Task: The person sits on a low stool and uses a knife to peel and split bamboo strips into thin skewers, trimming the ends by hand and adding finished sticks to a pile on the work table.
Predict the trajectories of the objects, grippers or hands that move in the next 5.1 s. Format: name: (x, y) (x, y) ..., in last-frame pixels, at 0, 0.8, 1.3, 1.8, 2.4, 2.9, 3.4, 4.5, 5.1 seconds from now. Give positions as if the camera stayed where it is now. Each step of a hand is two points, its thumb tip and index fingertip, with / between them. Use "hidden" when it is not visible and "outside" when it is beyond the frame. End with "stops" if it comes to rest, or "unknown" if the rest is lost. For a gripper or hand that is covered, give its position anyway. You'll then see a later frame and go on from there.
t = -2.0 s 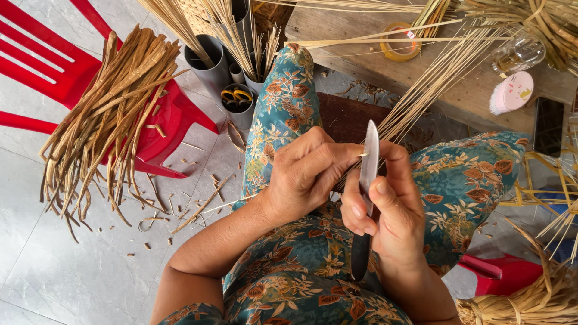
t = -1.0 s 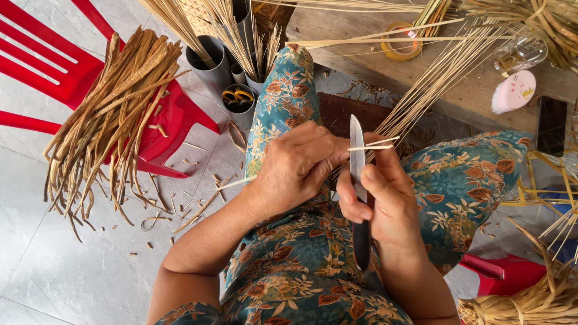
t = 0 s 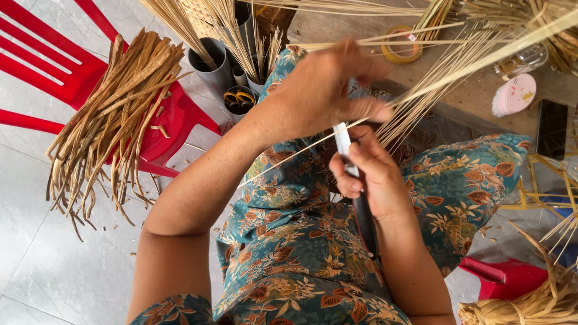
black-handled knife: (355, 190) (354, 190) (342, 187) (370, 173) (445, 48) (506, 33) (515, 55) (516, 75) (514, 78)
thin bamboo strip: (415, 92) (382, 96) (377, 59) (344, 11) (389, 2) hidden hidden hidden hidden
left hand: (386, 108)/(381, 77) (375, 115)/(367, 112) (412, 31)/(391, 46) outside (409, 17)/(408, 9) outside outside outside (374, 37)/(367, 33)
right hand: (355, 144)/(345, 132) (350, 145)/(340, 136) (330, 154)/(320, 148) (363, 145)/(350, 141) (435, 58)/(437, 62) (484, 35)/(488, 19) (485, 44)/(486, 32) (489, 64)/(487, 56) (491, 62)/(485, 55)

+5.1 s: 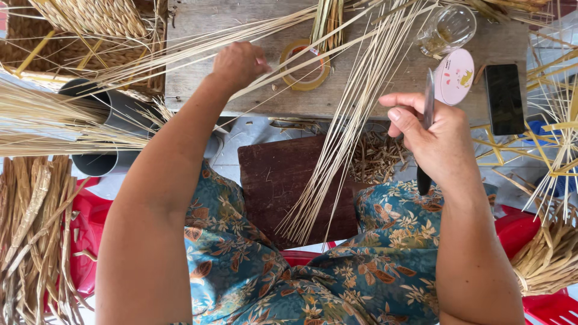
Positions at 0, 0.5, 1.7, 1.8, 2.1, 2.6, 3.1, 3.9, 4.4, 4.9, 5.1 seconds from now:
black-handled knife: (426, 128) (423, 117) (466, 102) (462, 103) (451, 101) (467, 97) (487, 101) hidden hidden (446, 141) (448, 148)
left hand: (269, 67)/(261, 63) (263, 63)/(260, 64) (212, 80)/(218, 79) (186, 85)/(195, 85) (125, 101)/(134, 97) (248, 134)/(253, 136) (307, 196)/(303, 197) (314, 183)/(312, 187) (315, 191)/(310, 195) (322, 192)/(311, 194) (314, 138)/(301, 135)
right hand: (393, 113)/(385, 101) (389, 101)/(381, 91) (436, 74)/(429, 69) (433, 73)/(425, 68) (423, 68)/(414, 63) (449, 54)/(438, 52) (469, 60)/(459, 56) unknown

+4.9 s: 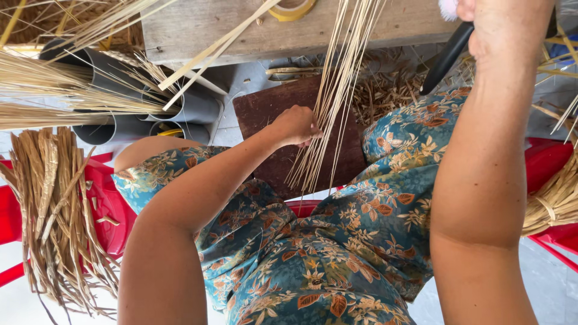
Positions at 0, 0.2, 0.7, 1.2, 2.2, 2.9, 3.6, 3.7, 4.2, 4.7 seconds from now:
black-handled knife: (456, 47) (455, 45) outside outside (358, 168) (310, 245) (290, 278) (289, 282) outside outside
wide flat bamboo strip: (253, 18) (253, 18) (260, 1) (206, 8) (247, 241) outside outside outside outside outside
left hand: (324, 134)/(313, 138) (308, 72)/(294, 73) (239, 20)/(235, 19) (190, 18)/(185, 18) (160, 254)/(156, 240) (126, 119)/(103, 119) (202, 322)/(210, 308) outside outside outside
right hand: outside outside outside outside (332, 142)/(312, 138) (287, 224)/(277, 223) (286, 287)/(261, 246) (298, 291)/(264, 238) outside outside

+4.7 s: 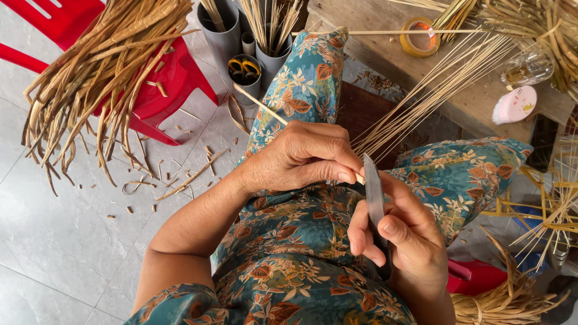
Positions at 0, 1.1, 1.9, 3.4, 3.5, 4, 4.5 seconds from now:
black-handled knife: (377, 217) (382, 221) (389, 200) (397, 192) (403, 192) (370, 190) outside
wide flat bamboo strip: (300, 134) (299, 132) (301, 159) (317, 168) (315, 162) (320, 156) outside
left hand: (349, 182)/(359, 174) (357, 196)/(369, 185) (363, 195)/(378, 190) (353, 177)/(359, 180) (351, 175)/(355, 178) (362, 177)/(366, 164) (332, 181)/(337, 171)
right hand: (389, 217)/(363, 169) (399, 226)/(377, 189) (407, 218)/(390, 187) (411, 195)/(392, 171) (418, 198)/(402, 168) (383, 188)/(368, 170) outside

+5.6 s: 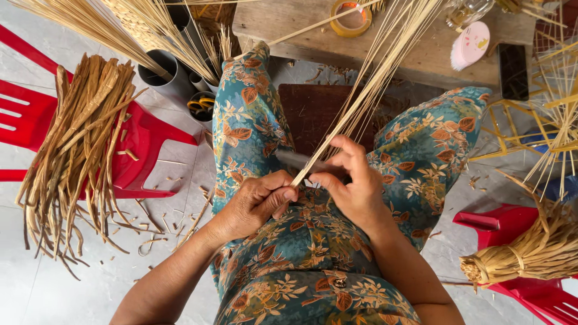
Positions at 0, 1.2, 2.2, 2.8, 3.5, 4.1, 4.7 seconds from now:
black-handled knife: (316, 166) (363, 129) (380, 114) (374, 94) (378, 80) (373, 71) (369, 101)
wide flat bamboo strip: (370, 90) (352, 133) (338, 161) (307, 178) (294, 184) (292, 183) (305, 168)
left hand: (292, 194)/(291, 204) (317, 173)/(313, 191) (333, 166)/(337, 186) (306, 180)/(308, 198) (288, 189)/(288, 207) (288, 189)/(288, 208) (317, 150)/(327, 151)
right hand: (317, 172)/(337, 137) (352, 139)/(363, 114) (373, 122)/(383, 96) (372, 104)/(378, 77) (371, 86)/(380, 62) (371, 85)/(378, 64) (358, 109)/(405, 64)

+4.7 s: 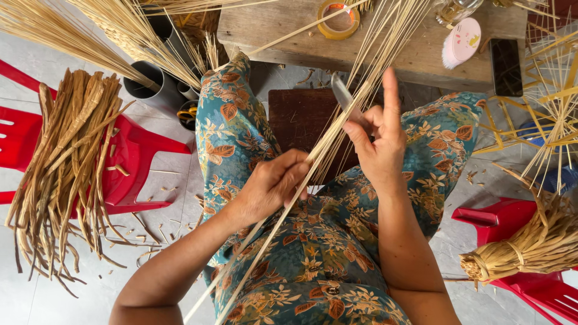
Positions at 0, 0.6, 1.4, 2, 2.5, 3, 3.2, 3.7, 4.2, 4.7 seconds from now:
black-handled knife: (357, 113) (347, 133) (336, 137) (331, 118) (330, 86) (384, 91) (387, 81) (414, 66) (504, 32) (487, 10)
wide flat bamboo strip: (294, 185) (301, 187) (291, 209) (271, 204) (291, 199) (306, 148) (302, 154) (292, 151) (277, 108) (281, 104)
split bamboo strip: hidden hidden hidden hidden hidden hidden hidden (328, 126) (398, 108) (384, 104)
left hand: (305, 166)/(316, 165) (324, 143)/(334, 124) (316, 154)/(320, 137) (296, 155)/(307, 167) (323, 141)/(325, 152) (325, 133)/(328, 135) (325, 123)/(331, 125) (327, 95)/(332, 104) (311, 36)/(320, 38) (315, 16)/(316, 3)
right hand: (346, 121)/(391, 75) (335, 138)/(361, 98) (327, 144)/(347, 105) (330, 131)/(338, 109) (340, 98)/(342, 81) (359, 101)/(354, 102) (359, 93)/(356, 97) (394, 65)/(392, 72) outside/(521, 2) outside

